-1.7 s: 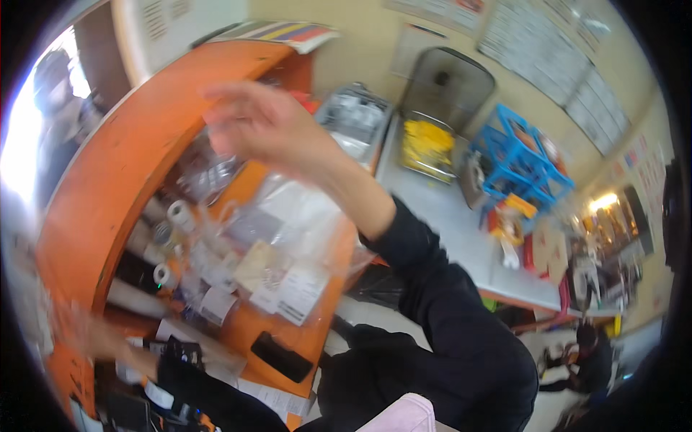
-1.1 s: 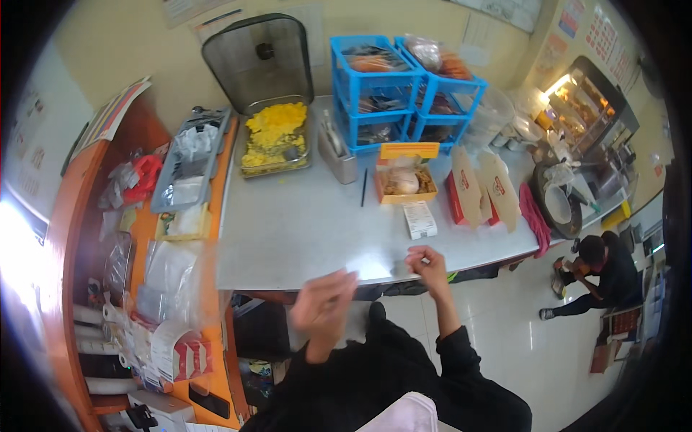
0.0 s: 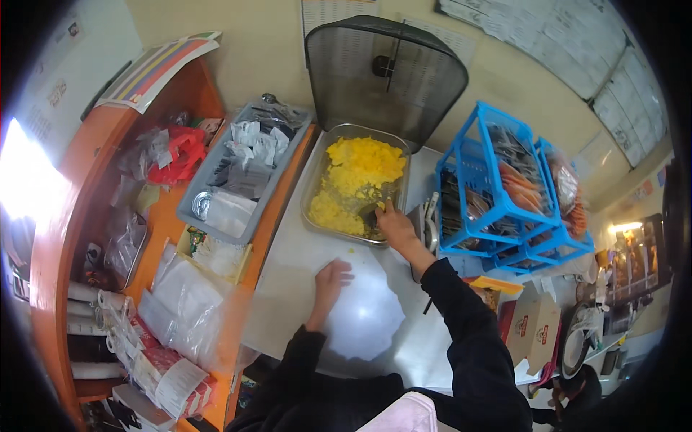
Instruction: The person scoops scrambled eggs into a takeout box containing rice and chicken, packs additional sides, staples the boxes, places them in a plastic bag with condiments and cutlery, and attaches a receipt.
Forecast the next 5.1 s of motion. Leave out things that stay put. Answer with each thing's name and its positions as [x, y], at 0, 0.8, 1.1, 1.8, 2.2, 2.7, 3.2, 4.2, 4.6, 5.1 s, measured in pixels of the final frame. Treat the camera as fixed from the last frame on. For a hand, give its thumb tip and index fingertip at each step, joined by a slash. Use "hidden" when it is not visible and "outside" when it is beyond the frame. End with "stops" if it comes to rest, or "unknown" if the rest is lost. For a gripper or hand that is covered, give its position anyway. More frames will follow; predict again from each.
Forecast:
small dark measuring scoop: [369, 214] [333, 156] [352, 178] [368, 166] [372, 184] [368, 199] [372, 189] [376, 206] [377, 212] [416, 200]
left hand: [334, 262]/[345, 267] [351, 231]/[365, 250] [349, 232]/[364, 251] [349, 231]/[363, 249] [348, 231]/[362, 249] [349, 231]/[362, 249] [349, 231]/[361, 248] [347, 226]/[361, 235] [347, 220]/[362, 239] [334, 234]/[353, 249]
right hand: [385, 223]/[380, 214] [367, 183]/[359, 174] [391, 192]/[381, 188] [401, 189]/[390, 183] [408, 204]/[399, 200] [406, 226]/[396, 221] [399, 209]/[393, 207] [395, 223]/[390, 224] [391, 212]/[386, 215] [416, 209]/[407, 209]

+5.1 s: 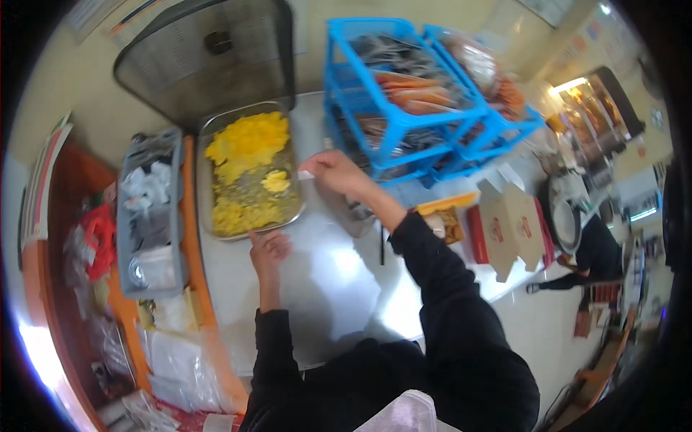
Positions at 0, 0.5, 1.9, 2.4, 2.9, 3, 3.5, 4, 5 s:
small dark measuring scoop: [278, 181] [469, 246] [412, 244] [417, 240] [416, 243] [420, 242] [343, 227] [269, 207] [278, 195]
left hand: [254, 233]/[281, 236] [421, 254]/[423, 248] [393, 255]/[389, 256] [391, 254]/[388, 254] [392, 253]/[389, 252] [393, 252]/[391, 251] [374, 259]/[376, 257] [277, 241]/[291, 237] [276, 227]/[296, 229]
right hand: [315, 168]/[307, 173] [485, 259]/[483, 253] [426, 265]/[426, 260] [432, 259]/[432, 255] [435, 260]/[435, 258] [437, 257]/[437, 256] [376, 233]/[375, 227] [296, 203]/[286, 203] [303, 193]/[296, 194]

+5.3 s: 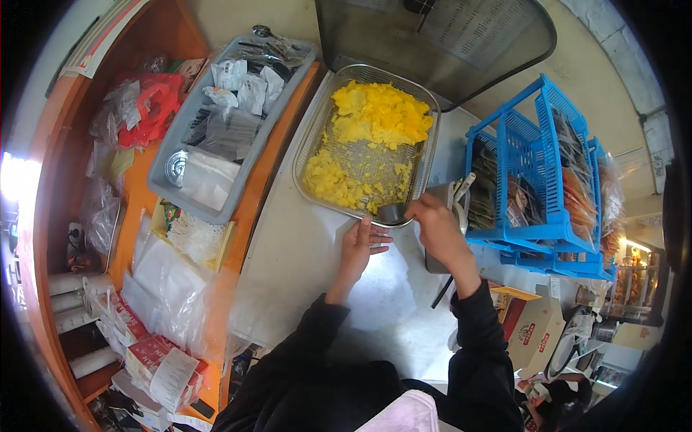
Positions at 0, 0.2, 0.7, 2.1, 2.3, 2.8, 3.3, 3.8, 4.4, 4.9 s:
small dark measuring scoop: [391, 213] [381, 192] [391, 207] [388, 203] [384, 204] [379, 189] [386, 208] [363, 194] [322, 184] [331, 178]
left hand: [365, 216]/[379, 228] [365, 216]/[379, 227] [364, 216]/[379, 229] [366, 216]/[380, 226] [366, 216]/[379, 226] [364, 217]/[376, 226] [352, 213]/[368, 222] [338, 213]/[356, 223] [311, 196]/[305, 185] [312, 195]/[304, 185]
right hand: [418, 215]/[411, 211] [408, 208]/[401, 201] [423, 211]/[413, 207] [414, 206]/[406, 203] [409, 196]/[402, 193] [404, 212]/[391, 199] [416, 218]/[403, 212] [391, 190]/[386, 187] [342, 207]/[331, 193] [355, 173]/[350, 168]

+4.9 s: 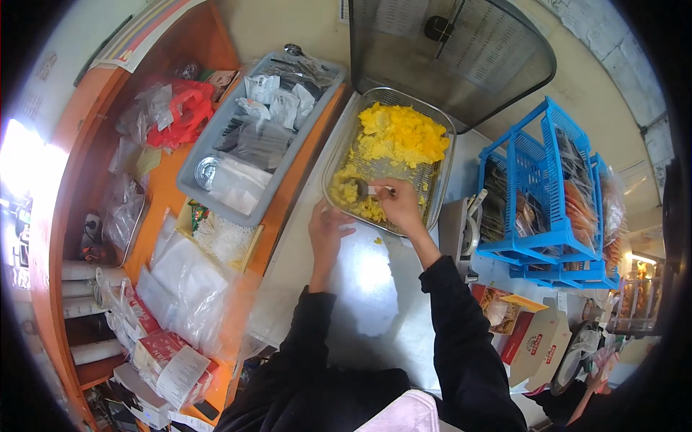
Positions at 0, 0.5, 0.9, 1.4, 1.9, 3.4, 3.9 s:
small dark measuring scoop: [356, 191] [365, 193] [401, 215] [502, 334] [502, 314] [494, 309] [493, 306]
left hand: [337, 206]/[329, 197] [337, 205]/[329, 201] [338, 236]/[344, 231] [445, 313]/[446, 309] [463, 314]/[465, 300] [457, 313]/[458, 304] [457, 313]/[459, 305]
right hand: [378, 187]/[373, 183] [390, 190]/[384, 187] [429, 229]/[423, 223] [511, 353]/[511, 345] [508, 334]/[509, 325] [500, 329]/[501, 322] [494, 335]/[497, 324]

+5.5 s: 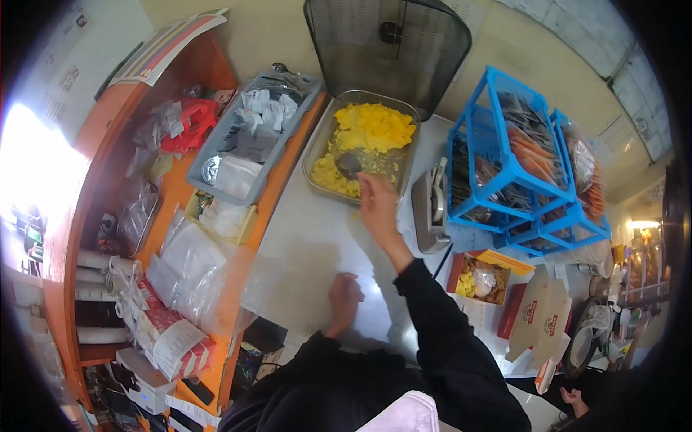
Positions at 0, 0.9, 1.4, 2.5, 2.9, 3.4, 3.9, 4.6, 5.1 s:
small dark measuring scoop: [348, 164] [361, 166] [337, 178] [377, 188] stops
dark mesh food cover: [388, 49] [388, 49] [388, 49] [385, 39] [355, 111] [358, 155] stops
left hand: [355, 283]/[357, 278] [338, 282]/[341, 282] [341, 284]/[344, 285] [356, 16]/outside [313, 143]/[322, 137] [323, 228]/[324, 228] [477, 258]/[462, 235] [447, 259]/[466, 244] [442, 277]/[458, 277]
right hand: [368, 188]/[363, 178] [366, 192]/[362, 181] [339, 193]/[335, 180] [381, 216]/[378, 202] [406, 248]/[416, 232] [473, 311]/[482, 303] [499, 254]/[525, 249] [502, 281]/[511, 270] [495, 308]/[503, 294]

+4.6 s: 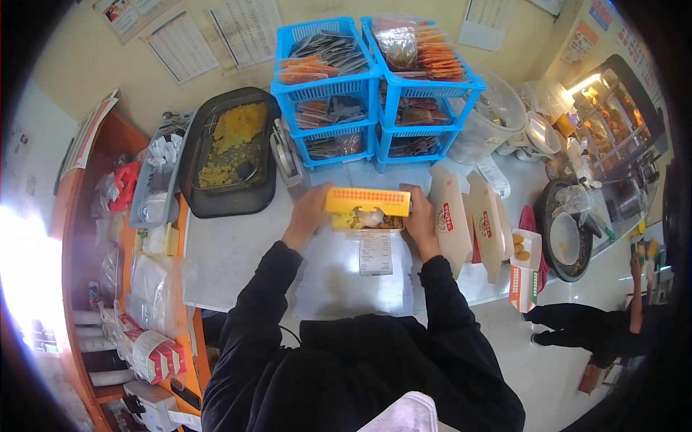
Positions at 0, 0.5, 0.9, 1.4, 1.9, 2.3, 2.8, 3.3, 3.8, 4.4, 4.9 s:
yellow and white takeout box with rice and chicken: [368, 212] [372, 215] [368, 219] [369, 219] [368, 216] [367, 216] [356, 210] [360, 209] [336, 245] [265, 368] [265, 368]
left hand: [327, 203]/[331, 181] [331, 222]/[341, 214] [327, 232]/[338, 223] [346, 236]/[339, 215] [347, 235]/[338, 222] [382, 279]/[379, 264] [387, 276]/[382, 259] [389, 271]/[384, 253] [236, 391]/[230, 395] [240, 419]/[240, 418] [250, 431]/[249, 428]
right hand: [402, 203]/[404, 187] [413, 235]/[408, 215] [404, 247]/[402, 232] [390, 246]/[400, 236] [391, 235]/[397, 221] [380, 231]/[373, 196] [372, 212]/[355, 174] [381, 218]/[376, 181] [347, 235]/[362, 203] [225, 408]/[214, 402] [246, 426]/[227, 418]

